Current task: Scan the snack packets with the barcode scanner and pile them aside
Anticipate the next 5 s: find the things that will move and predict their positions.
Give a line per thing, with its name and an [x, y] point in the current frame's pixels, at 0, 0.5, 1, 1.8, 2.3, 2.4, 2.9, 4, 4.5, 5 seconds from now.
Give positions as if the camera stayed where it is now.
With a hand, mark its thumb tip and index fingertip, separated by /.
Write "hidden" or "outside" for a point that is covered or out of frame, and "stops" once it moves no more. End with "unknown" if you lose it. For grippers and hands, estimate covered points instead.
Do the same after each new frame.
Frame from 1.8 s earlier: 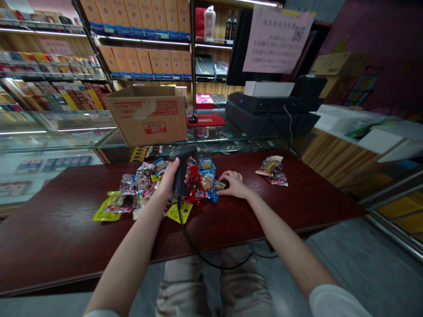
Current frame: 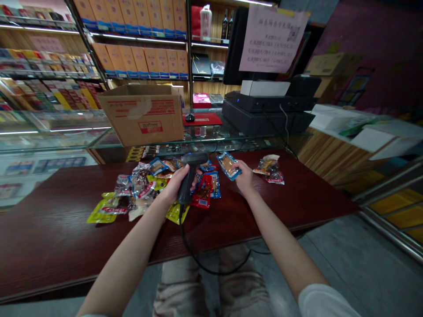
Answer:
black barcode scanner: [189, 173] [193, 177] [198, 179] [184, 171] [179, 169] [180, 169] [183, 170] [192, 176] [185, 172] [179, 170]
blue snack packet: [229, 166] [226, 158] [224, 161] [253, 166] stops
blue snack packet: [214, 185] [214, 185] [214, 185] [214, 185] [214, 185] [215, 186] [220, 180] [226, 167] [259, 163] [263, 166]
left hand: [190, 164]/[199, 174] [196, 169]/[204, 179] [201, 173]/[208, 184] [186, 162]/[195, 169] [181, 159]/[189, 165] [182, 160]/[190, 166] [185, 161]/[194, 166] [195, 167]/[202, 177] [187, 163]/[196, 170] [180, 160]/[190, 167]
right hand: [231, 170]/[231, 172] [224, 171]/[226, 156] [222, 172]/[225, 156] [250, 171]/[255, 162] [216, 180]/[218, 179] [215, 183]/[218, 182] [221, 176]/[223, 175] [231, 165]/[235, 164] [262, 162]/[264, 158] [207, 186]/[211, 180]

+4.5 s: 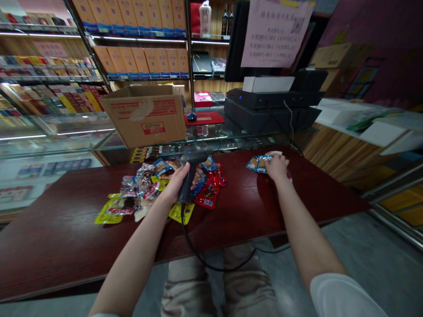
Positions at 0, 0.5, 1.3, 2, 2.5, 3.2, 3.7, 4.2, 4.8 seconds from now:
black barcode scanner: [189, 173] [182, 170] [193, 176] [199, 178] [182, 171] [184, 171] [194, 176] [195, 176] [178, 170]
red snack packet: [208, 194] [208, 195] [233, 160] [237, 161] [252, 163] [260, 176] stops
red snack packet: [217, 179] [217, 179] [217, 179] [217, 179] [217, 179] [230, 165] [229, 166] [229, 162] [244, 166]
left hand: [191, 163]/[200, 170] [184, 160]/[193, 167] [194, 165]/[203, 173] [201, 170]/[206, 180] [182, 159]/[190, 166] [183, 160]/[192, 167] [196, 166]/[203, 175] [197, 166]/[203, 176] [175, 155]/[187, 164]
right hand: [267, 161]/[269, 156] [211, 186]/[215, 179] [240, 155]/[245, 158] [246, 157]/[250, 157] [243, 163]/[249, 156] [234, 164]/[235, 165] [236, 162]/[236, 166] [240, 161]/[240, 161] [232, 161]/[234, 157]

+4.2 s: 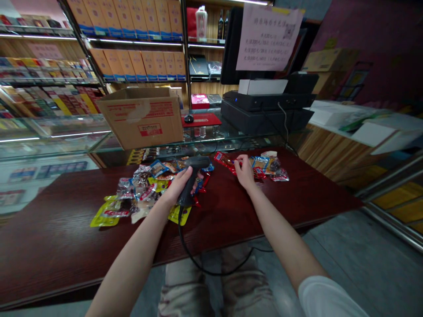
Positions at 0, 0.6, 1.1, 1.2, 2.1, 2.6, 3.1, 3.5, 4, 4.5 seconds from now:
black barcode scanner: [192, 176] [175, 171] [175, 172] [177, 172] [192, 176] [175, 170] [169, 171] [170, 170] [183, 172] [193, 176]
red snack packet: [225, 162] [239, 165] stops
blue snack packet: [205, 165] [205, 165] [209, 163] [213, 163] [217, 164] [256, 161] stops
blue snack packet: hidden hidden [199, 167] [199, 167] [199, 167] [199, 167] [202, 165] [202, 164] [222, 160] [214, 165]
left hand: [194, 166]/[200, 177] [172, 156]/[184, 165] [173, 157]/[184, 166] [175, 158]/[185, 166] [193, 167]/[199, 177] [175, 158]/[185, 166] [167, 156]/[179, 164] [167, 155]/[179, 164] [183, 161]/[192, 169] [194, 167]/[202, 177]
right hand: [237, 161]/[237, 161] [229, 162]/[230, 158] [213, 169]/[216, 166] [218, 169]/[219, 164] [218, 169]/[222, 161] [251, 161]/[255, 154] [199, 167]/[206, 165] [205, 169]/[209, 157] [221, 164]/[228, 157] [214, 171]/[216, 166]

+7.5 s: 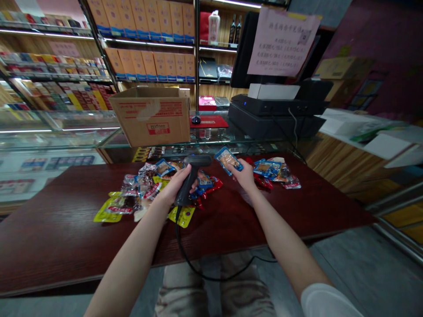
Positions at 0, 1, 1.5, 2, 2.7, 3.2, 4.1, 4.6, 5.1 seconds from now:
black barcode scanner: [190, 176] [182, 173] [146, 164] [158, 170] [184, 174] [184, 176] [197, 180] [187, 176] [187, 173]
blue snack packet: [229, 161] [252, 156] [251, 162] [257, 165] [257, 165] [257, 165] [257, 165] hidden hidden
blue snack packet: [204, 180] [204, 180] [204, 180] [212, 173] [225, 162] [223, 160] [220, 158] [257, 157] [264, 166]
blue snack packet: hidden hidden hidden [203, 189] [219, 180] [222, 184] stops
left hand: [192, 164]/[202, 175] [184, 159]/[192, 169] [155, 154]/[157, 160] [164, 159]/[167, 166] [191, 165]/[194, 171] [192, 166]/[194, 169] [205, 174]/[206, 183] [193, 164]/[197, 170] [189, 163]/[195, 169]
right hand: [227, 165]/[232, 167] [248, 159]/[253, 158] [242, 162]/[244, 157] unknown

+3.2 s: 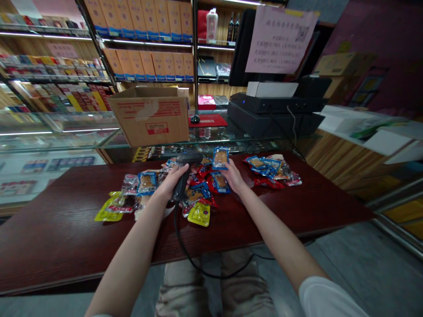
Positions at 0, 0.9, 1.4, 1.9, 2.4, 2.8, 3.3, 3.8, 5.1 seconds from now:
black barcode scanner: [183, 174] [196, 179] [187, 175] [186, 172] [185, 173] [194, 176] [196, 177] [195, 176] [174, 167]
blue snack packet: [221, 158] [217, 156] [255, 155] [262, 163] [262, 163] [262, 163] [262, 163] [262, 163] hidden
blue snack packet: [221, 182] [221, 182] [221, 182] [221, 182] [229, 176] [231, 160] [221, 167] [220, 167] [262, 163]
left hand: [191, 164]/[193, 168] [204, 172]/[205, 182] [192, 163]/[196, 169] [188, 162]/[194, 168] [190, 163]/[194, 169] [198, 168]/[203, 177] [200, 169]/[206, 179] [198, 167]/[203, 177] [175, 154]/[184, 163]
right hand: [223, 161]/[221, 159] [217, 168]/[216, 155] [260, 158]/[259, 153] [232, 167]/[232, 164] [234, 164]/[234, 167] [241, 153]/[244, 157] [230, 159]/[231, 163] [229, 160]/[231, 162] [221, 179]/[224, 175]

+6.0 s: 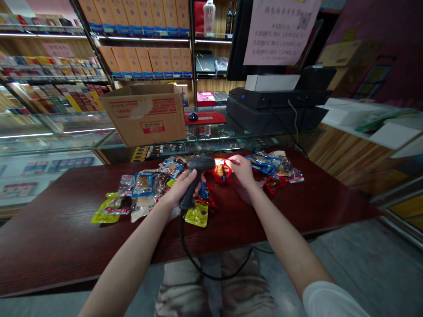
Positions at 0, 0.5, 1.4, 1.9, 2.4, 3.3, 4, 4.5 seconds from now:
black barcode scanner: [194, 177] [193, 177] [179, 171] [176, 169] [171, 173] [189, 176] [186, 174] [176, 172]
red snack packet: [222, 171] [225, 166] [257, 159] stops
red snack packet: [197, 173] [197, 173] [197, 173] [197, 173] [194, 175] [218, 168] [224, 163] [267, 160]
left hand: [199, 170]/[204, 180] [197, 169]/[203, 178] [180, 159]/[189, 168] [176, 158]/[185, 165] [171, 158]/[182, 165] [192, 168]/[198, 177] [187, 164]/[195, 173] [178, 158]/[185, 163]
right hand: [227, 162]/[227, 163] [232, 157]/[234, 159] [270, 163]/[264, 160] [218, 169]/[216, 162] [200, 174]/[207, 166] [219, 173]/[223, 160] [224, 168]/[227, 153] [276, 155]/[279, 153]

